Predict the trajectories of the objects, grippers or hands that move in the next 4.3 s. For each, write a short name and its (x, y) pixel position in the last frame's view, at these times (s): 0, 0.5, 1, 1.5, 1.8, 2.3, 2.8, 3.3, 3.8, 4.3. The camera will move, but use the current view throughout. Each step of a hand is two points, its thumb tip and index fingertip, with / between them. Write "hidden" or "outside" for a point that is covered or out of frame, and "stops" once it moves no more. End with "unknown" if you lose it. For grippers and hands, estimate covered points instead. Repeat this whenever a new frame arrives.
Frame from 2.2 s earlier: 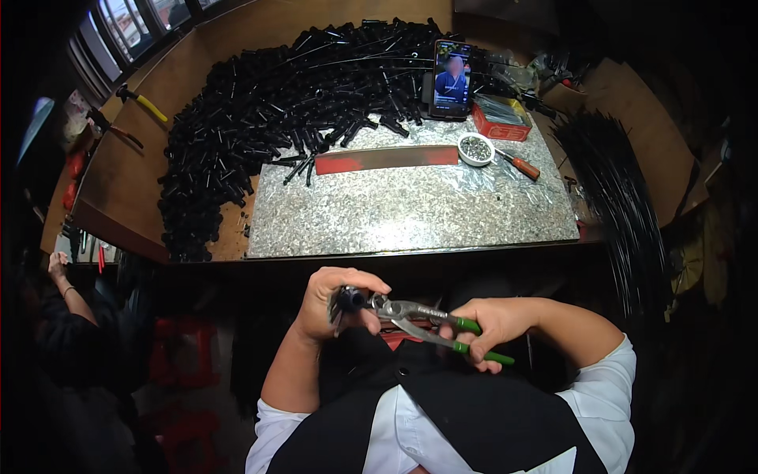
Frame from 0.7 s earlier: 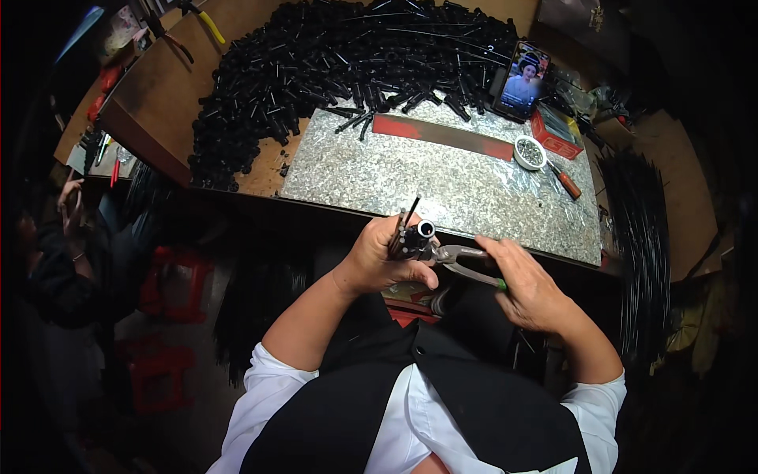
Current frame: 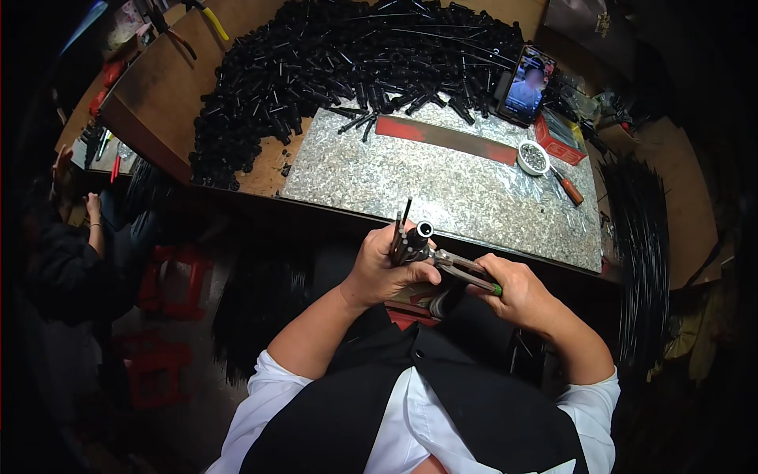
green-handled pincers: (476, 274) (509, 228) (523, 147) (517, 144) (519, 140) (436, 240) (444, 247) (437, 247) (419, 257) (424, 256)
bundle of black umbrella ribs: (407, 242) (390, 238) (374, 240) (375, 237) (380, 238) (381, 238) (377, 236) stops
left hand: (440, 278)/(423, 250) (432, 270)/(419, 224) (422, 275)/(408, 217) (423, 275)/(406, 218) (426, 274)/(413, 218) (424, 273)/(412, 221) (420, 276)/(405, 217) (418, 284)/(407, 230) (422, 274)/(405, 217) (421, 277)/(405, 216)
right hand: (477, 291)/(477, 272) (519, 230)/(527, 228) (535, 162)/(539, 161) (530, 163)/(533, 155) (531, 161)/(537, 155) (438, 246)/(438, 241) (418, 258)/(412, 247) (418, 256)/(411, 243) (414, 264)/(418, 244) (415, 265)/(417, 245)

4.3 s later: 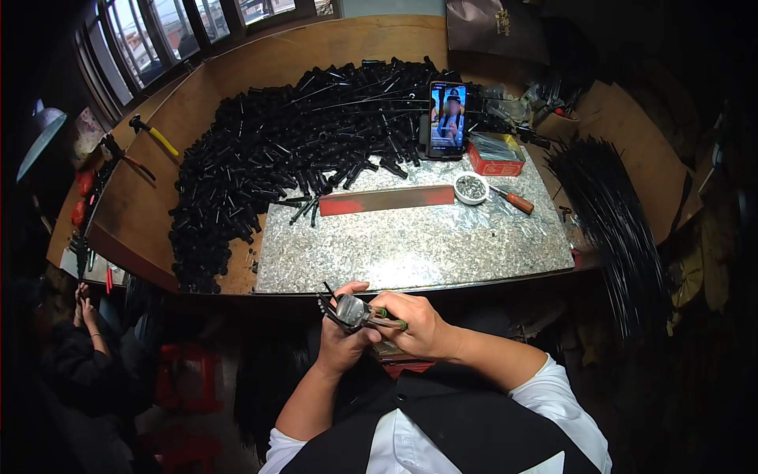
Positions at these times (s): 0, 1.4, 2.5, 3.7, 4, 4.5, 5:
green-handled pincers: (381, 318) (407, 278) (393, 302) (386, 310) (380, 323) (357, 293) (400, 328)
bundle of black umbrella ribs: (335, 313) (345, 329) (337, 325) (330, 323) (328, 325) (312, 325) (310, 321)
left hand: (383, 337)/(360, 285) (387, 351)/(373, 297) (372, 348)/(357, 288) (367, 344)/(357, 299) (367, 347)/(352, 296) (346, 359)/(346, 289) (339, 353)/(354, 307)
right hand: (376, 327)/(372, 311) (384, 307)/(384, 303) (363, 327)/(363, 324) (361, 327)/(359, 322) (360, 330)/(357, 322) (350, 341)/(358, 324) (423, 329)/(386, 300)

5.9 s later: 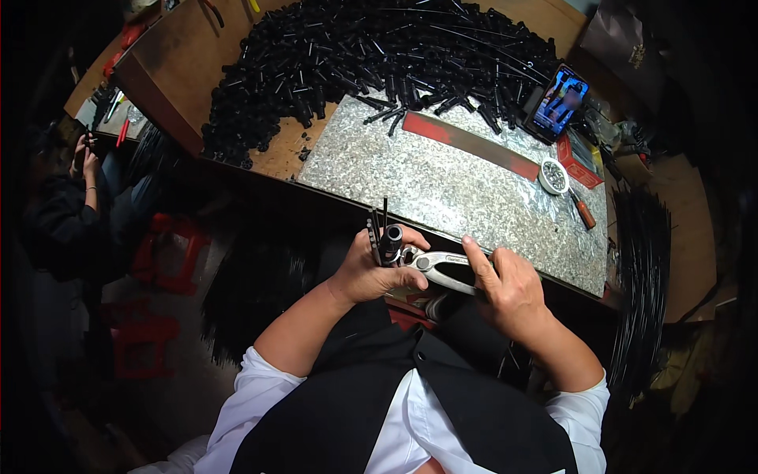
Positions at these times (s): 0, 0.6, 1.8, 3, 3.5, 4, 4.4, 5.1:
green-handled pincers: (464, 273) (466, 279) (475, 265) (581, 250) stops
bundle of black umbrella ribs: (384, 242) (389, 240) (344, 224) (467, 264) (455, 275) (498, 252) (493, 247) (485, 239)
left hand: (425, 291)/(422, 247) (429, 286)/(422, 242) (398, 239)/(391, 225) (445, 263)/(438, 226) (488, 194)/(490, 181) (509, 210)/(512, 203) (502, 203)/(504, 189) (501, 185)/(498, 183)
right hand: (485, 275)/(467, 239) (485, 295)/(468, 246) (474, 291)/(475, 239) (445, 288)/(458, 278) (415, 307)/(426, 298) (491, 248)/(488, 241) (478, 233)/(490, 237) (473, 224)/(473, 217)

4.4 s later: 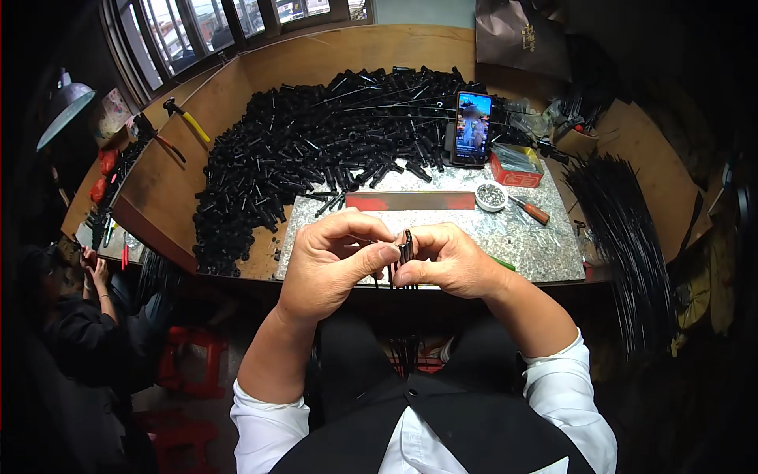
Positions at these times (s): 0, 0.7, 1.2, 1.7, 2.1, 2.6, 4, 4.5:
bundle of black umbrella ribs: (404, 284) (396, 280) (395, 273) (414, 264) (409, 267) (406, 262) (402, 265) (399, 266)
black plastic umbrella notch cap: hidden hidden hidden hidden hidden (330, 198) (381, 214) (384, 222)
left hand: (391, 250)/(390, 239) (382, 239)/(384, 238) (364, 230)/(371, 211) (248, 239)/(246, 237) (254, 239)/(251, 236) (323, 208)/(328, 185) (379, 231)/(383, 197) (379, 232)/(385, 213)
right hand: (392, 278)/(408, 277) (389, 272)/(390, 267) (391, 267)/(385, 246) (407, 256)/(408, 248) (399, 254)/(401, 250) (395, 253)/(392, 244) (396, 256)/(387, 240) (392, 259)/(387, 254)

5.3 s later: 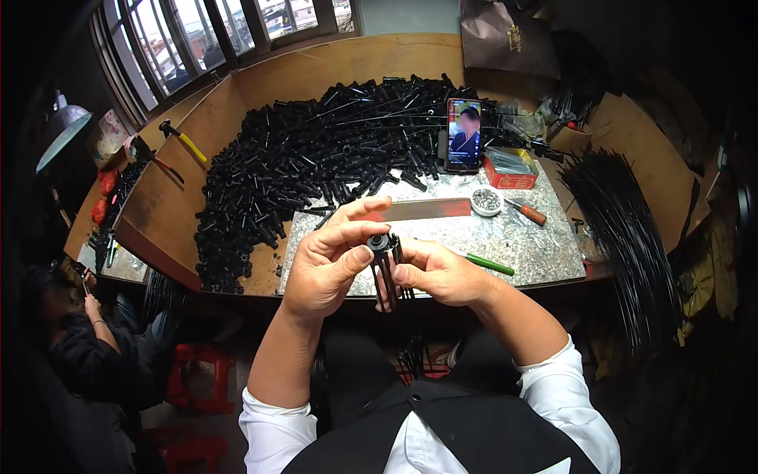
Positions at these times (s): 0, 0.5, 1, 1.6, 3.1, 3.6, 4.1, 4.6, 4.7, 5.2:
green-handled pincers: (471, 260) (471, 260) (471, 260) (471, 260) (471, 260) (450, 260) (436, 260) (418, 271) (414, 272) (409, 280)
bundle of black umbrella ribs: (387, 284) (389, 289) (391, 282) (373, 286) (333, 290) (353, 304) (358, 309) (364, 312) (364, 313) (369, 309)
black plastic umbrella notch cap: (380, 242) (386, 249) (382, 240) (358, 238) (326, 277) (346, 290) (352, 296) (359, 301) stops
left hand: (370, 254)/(383, 228) (371, 260)/(391, 236) (369, 243)/(382, 201) (364, 252)/(358, 223) (345, 269)/(333, 263) (365, 282)/(360, 285) (375, 290)/(363, 295) (405, 314)/(365, 282) (405, 319)/(366, 281) (407, 305)/(380, 286)
right hand: (391, 267)/(380, 278) (388, 278)/(384, 286) (381, 278)/(378, 273) (367, 267)/(381, 270) (419, 295)/(431, 285) (458, 274)/(471, 265) (456, 278)/(477, 274) (453, 263)/(464, 247) (451, 261)/(461, 247) (450, 274)/(458, 262)

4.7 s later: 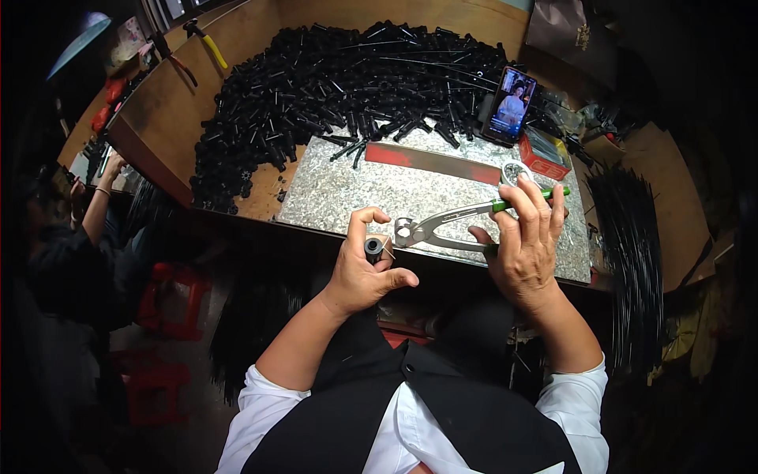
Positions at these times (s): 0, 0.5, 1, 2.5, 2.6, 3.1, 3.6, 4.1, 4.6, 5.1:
green-handled pincers: (471, 228) (461, 238) (439, 290) (433, 300) (431, 299) (435, 296) (501, 185) (497, 166) (501, 161) (437, 262)
bundle of black umbrella ribs: (375, 261) (380, 257) (372, 279) hidden hidden hidden (367, 290) (372, 291) (375, 287) (386, 288)
black plastic umbrella notch cap: (373, 248) (376, 247) (368, 268) (372, 278) (369, 277) (373, 280) (366, 282) (372, 283) (375, 278) (384, 280)
left hand: (421, 277)/(385, 226) (424, 262)/(398, 234) (405, 308)/(396, 264) (403, 323)/(403, 270) (401, 317)/(402, 270) (409, 313)/(406, 265) (405, 308)/(389, 251) (411, 311)/(396, 253) (415, 304)/(397, 249) (428, 306)/(403, 243)
right hand: (480, 226)/(498, 216) (475, 240)/(488, 230) (452, 318)/(470, 304) (469, 321)/(439, 297) (461, 321)/(438, 298) (448, 313)/(448, 295) (518, 205)/(520, 197) (512, 178)/(515, 174) (507, 178)/(510, 176) (413, 279)/(414, 272)

